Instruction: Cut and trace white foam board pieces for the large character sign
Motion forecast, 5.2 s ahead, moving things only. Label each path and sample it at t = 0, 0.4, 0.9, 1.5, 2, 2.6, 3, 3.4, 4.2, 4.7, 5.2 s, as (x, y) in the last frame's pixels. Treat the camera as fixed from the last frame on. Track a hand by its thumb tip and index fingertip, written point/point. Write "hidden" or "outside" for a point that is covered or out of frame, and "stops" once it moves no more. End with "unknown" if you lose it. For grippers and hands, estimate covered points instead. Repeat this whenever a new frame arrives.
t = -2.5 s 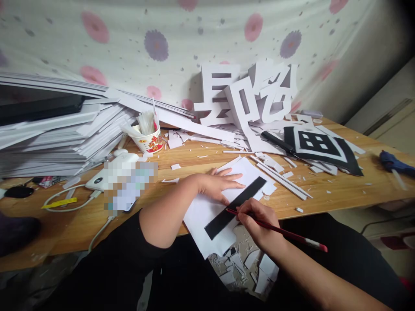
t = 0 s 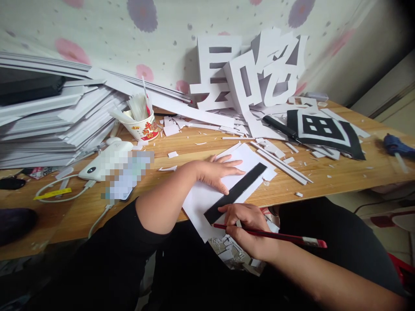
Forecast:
red pencil: (270, 235) (271, 236) (270, 234) (270, 228) (271, 230) (275, 223) (278, 223) (275, 221) (282, 211) (282, 208) (286, 200)
right hand: (228, 225)/(236, 235) (230, 227)/(238, 236) (230, 227)/(238, 236) (233, 211)/(235, 218) (236, 210)/(237, 217) (240, 204)/(241, 212) (242, 205)/(243, 213) (242, 202)/(242, 210) (249, 193)/(248, 199) (252, 190)/(251, 195) (258, 184)/(255, 188)

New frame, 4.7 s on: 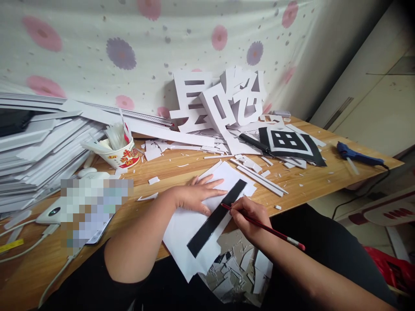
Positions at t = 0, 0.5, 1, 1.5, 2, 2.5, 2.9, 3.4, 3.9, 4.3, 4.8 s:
red pencil: (263, 226) (266, 217) (266, 209) (266, 209) (266, 205) (268, 200) (274, 204) (276, 210) (281, 198) (276, 162) (271, 163)
white foam board sheet: (177, 231) (177, 231) (177, 231) (177, 231) (177, 231) (177, 231) (177, 231) (179, 237) (174, 202) (182, 198) (182, 198)
left hand: (210, 218)/(226, 194) (209, 217)/(226, 194) (211, 216)/(226, 193) (211, 216)/(226, 193) (212, 217)/(227, 196) (210, 216)/(228, 197) (210, 217)/(227, 198) (224, 209)/(230, 194) (231, 190)/(230, 188) (230, 188)/(240, 182) (230, 187)/(241, 180)
right hand: (234, 210)/(234, 216) (239, 204)/(237, 207) (241, 199)/(240, 203) (241, 196)/(241, 202) (243, 193)/(244, 199) (245, 191)/(246, 194) (244, 190)/(238, 186) (246, 196)/(237, 197) (248, 189)/(239, 183) (248, 170)/(253, 170) (248, 174)/(252, 173)

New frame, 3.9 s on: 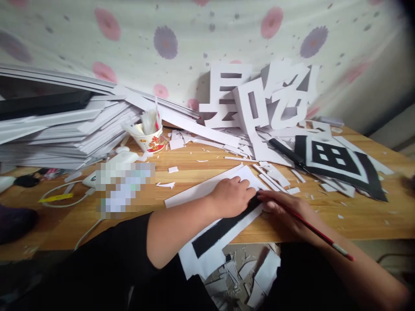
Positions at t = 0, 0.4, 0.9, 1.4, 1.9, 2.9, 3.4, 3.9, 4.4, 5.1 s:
red pencil: (310, 227) (313, 182) (304, 182) (306, 178) (333, 195) (309, 258) (313, 250) (313, 244) (313, 236) (309, 272)
left hand: (248, 199)/(247, 197) (247, 196)/(259, 192) stops
right hand: (269, 204)/(259, 194) (273, 183)/(279, 184) (271, 186)/(276, 186) (275, 188)/(282, 189) (282, 188)/(290, 192) (266, 232)/(266, 236) (272, 224)/(271, 226) (277, 217)/(274, 219) (281, 212)/(278, 214) (268, 234)/(267, 237)

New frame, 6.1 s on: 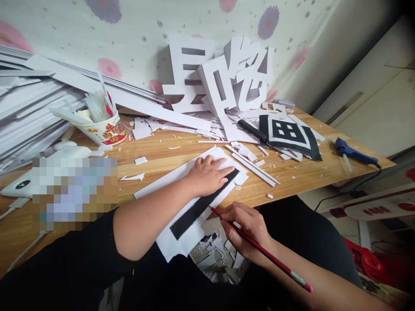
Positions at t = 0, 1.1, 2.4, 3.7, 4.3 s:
red pencil: (261, 249) (234, 275) (221, 271) (253, 263) (257, 179)
paper template with black stripe: (204, 202) (205, 203) (210, 203) (207, 201) (193, 165)
left hand: (226, 179)/(233, 168) (227, 180)/(234, 169) (228, 181)/(234, 169) (227, 181)/(233, 169) (181, 172)/(187, 147)
right hand: (226, 222)/(224, 229) (205, 249)/(200, 260) (187, 250)/(180, 258) (215, 249)/(203, 236) (215, 169)/(220, 172)

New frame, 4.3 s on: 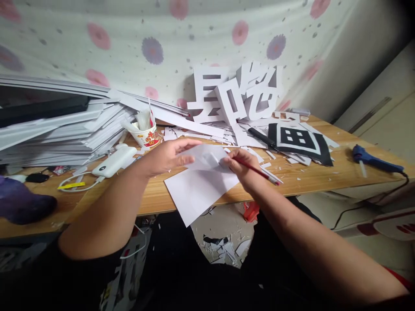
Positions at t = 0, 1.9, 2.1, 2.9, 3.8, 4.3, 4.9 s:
red pencil: (254, 169) hidden (228, 229) (241, 206) (224, 228) (232, 225) (246, 220)
paper template with black stripe: (207, 159) (196, 131) (195, 133) (206, 143) (202, 144) stops
white foam board sheet: (196, 189) (196, 189) (196, 189) (196, 189) (206, 183) stops
left hand: (200, 159)/(204, 145) (201, 160)/(199, 153) (199, 161)/(197, 152) (201, 151)/(203, 148) (210, 175)/(216, 169) stops

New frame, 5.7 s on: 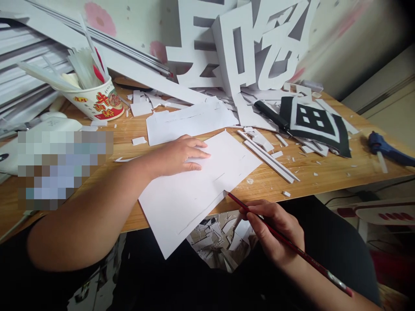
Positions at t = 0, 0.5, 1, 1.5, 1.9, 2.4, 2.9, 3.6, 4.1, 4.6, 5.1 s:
red pencil: (289, 243) (297, 225) (297, 214) (300, 200) (310, 191) (300, 138) (291, 137) (295, 131) (297, 212) (236, 244) (212, 257)
right hand: (250, 215)/(247, 213) (259, 198)/(258, 198) (263, 188)/(261, 188) (268, 178)/(267, 181) (281, 169)/(278, 172) (259, 146)/(267, 147) (256, 146)/(263, 147) (264, 149)/(272, 148) (265, 197)/(248, 188) (223, 238)/(216, 237) (204, 253)/(193, 254)

